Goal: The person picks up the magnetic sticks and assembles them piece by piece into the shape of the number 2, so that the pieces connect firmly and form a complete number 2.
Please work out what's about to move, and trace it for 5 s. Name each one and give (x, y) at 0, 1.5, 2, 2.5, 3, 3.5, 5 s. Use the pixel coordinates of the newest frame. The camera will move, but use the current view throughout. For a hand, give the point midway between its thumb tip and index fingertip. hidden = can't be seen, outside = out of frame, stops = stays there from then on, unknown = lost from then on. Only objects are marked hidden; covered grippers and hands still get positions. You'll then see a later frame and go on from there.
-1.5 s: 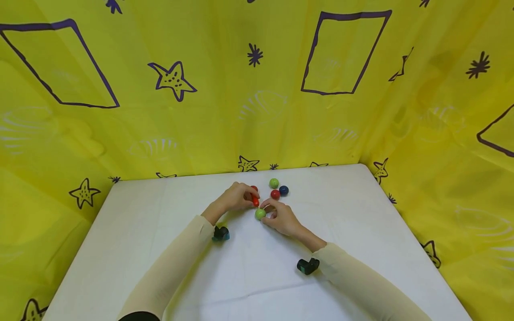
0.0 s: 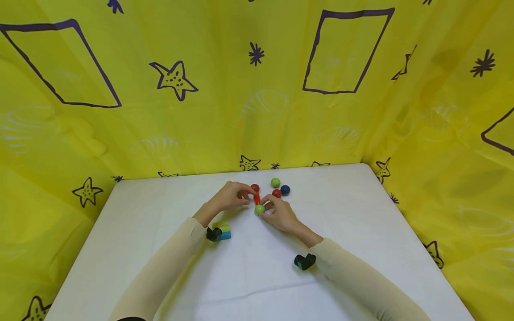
light green magnetic stick: hidden (224, 223) (223, 223) (222, 221) (233, 213) (242, 209) (250, 208)
left hand: (256, 200) (225, 223) (224, 225) (225, 224) (237, 214) (247, 211) (254, 209)

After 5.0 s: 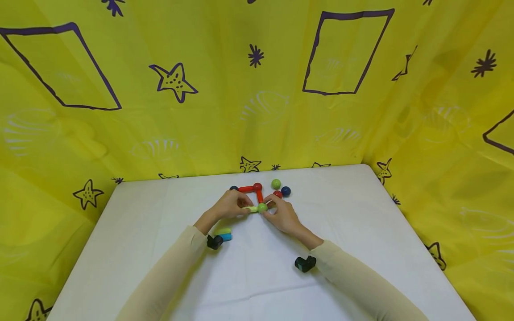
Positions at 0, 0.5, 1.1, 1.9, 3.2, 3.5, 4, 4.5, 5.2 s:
light green magnetic ball: (276, 185) (276, 185) (276, 185) (276, 185) (277, 184) (277, 183) (272, 178) (252, 183) (233, 205)
left hand: (255, 210) (255, 209) (253, 193) (271, 179) (282, 185) (282, 184) (276, 179) (258, 184) (238, 206)

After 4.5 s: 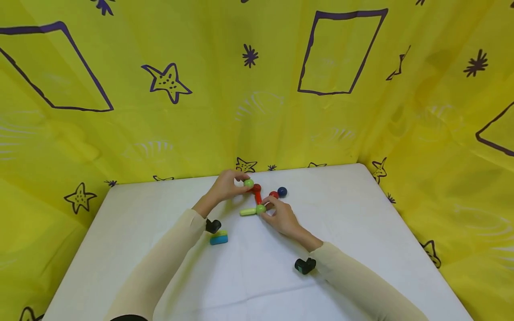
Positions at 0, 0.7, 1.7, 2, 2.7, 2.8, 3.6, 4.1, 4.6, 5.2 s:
light green magnetic ball: (248, 184) (229, 207) (234, 211) (234, 209) stops
left hand: (254, 185) (234, 207) (239, 212) (239, 211) (238, 209) (237, 209) stops
right hand: (264, 210) (264, 210) (264, 210) (263, 209) (262, 208) (262, 208) (264, 204) (246, 216) (228, 228) (219, 233)

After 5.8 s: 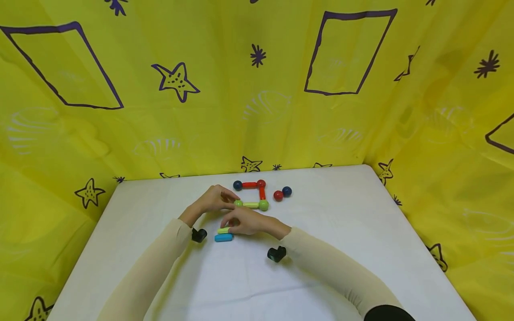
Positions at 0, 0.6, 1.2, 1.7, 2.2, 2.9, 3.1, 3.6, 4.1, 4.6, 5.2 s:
light green magnetic stick: (225, 230) (244, 230) (247, 232) (249, 225) (252, 219) (245, 214) (245, 213) (242, 214) (240, 214) stops
right hand: (229, 231) (246, 231) (247, 234) (251, 227) (255, 220) (248, 215) (247, 214) stops

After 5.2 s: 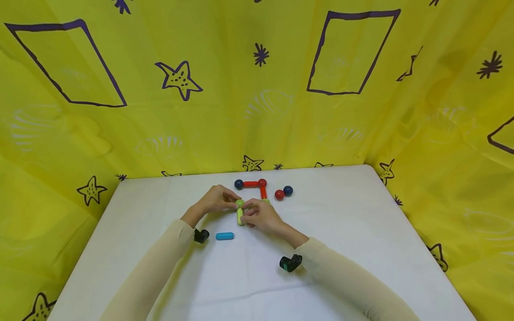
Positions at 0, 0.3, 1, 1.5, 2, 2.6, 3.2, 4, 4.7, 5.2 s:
dark blue magnetic ball: (288, 191) (288, 191) (288, 191) (288, 191) (288, 190) (288, 190) (288, 190) (287, 189) (285, 194) (269, 203)
right hand: (245, 214) (256, 209) (284, 193) (293, 188) (292, 188) (291, 190) (291, 190) (291, 191) (289, 196) (274, 205)

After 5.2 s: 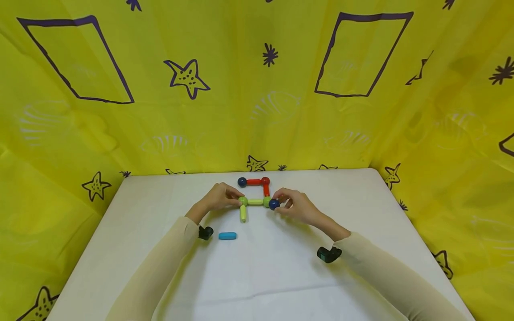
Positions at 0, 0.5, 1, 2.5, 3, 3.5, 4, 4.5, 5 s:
dark blue magnetic ball: (274, 204) (259, 214) (247, 224) (242, 226) (242, 225) (242, 225) (243, 221) stops
right hand: (278, 207) (263, 216) (251, 226) (245, 227) (245, 228) (245, 227) (238, 226) (228, 237) (227, 240)

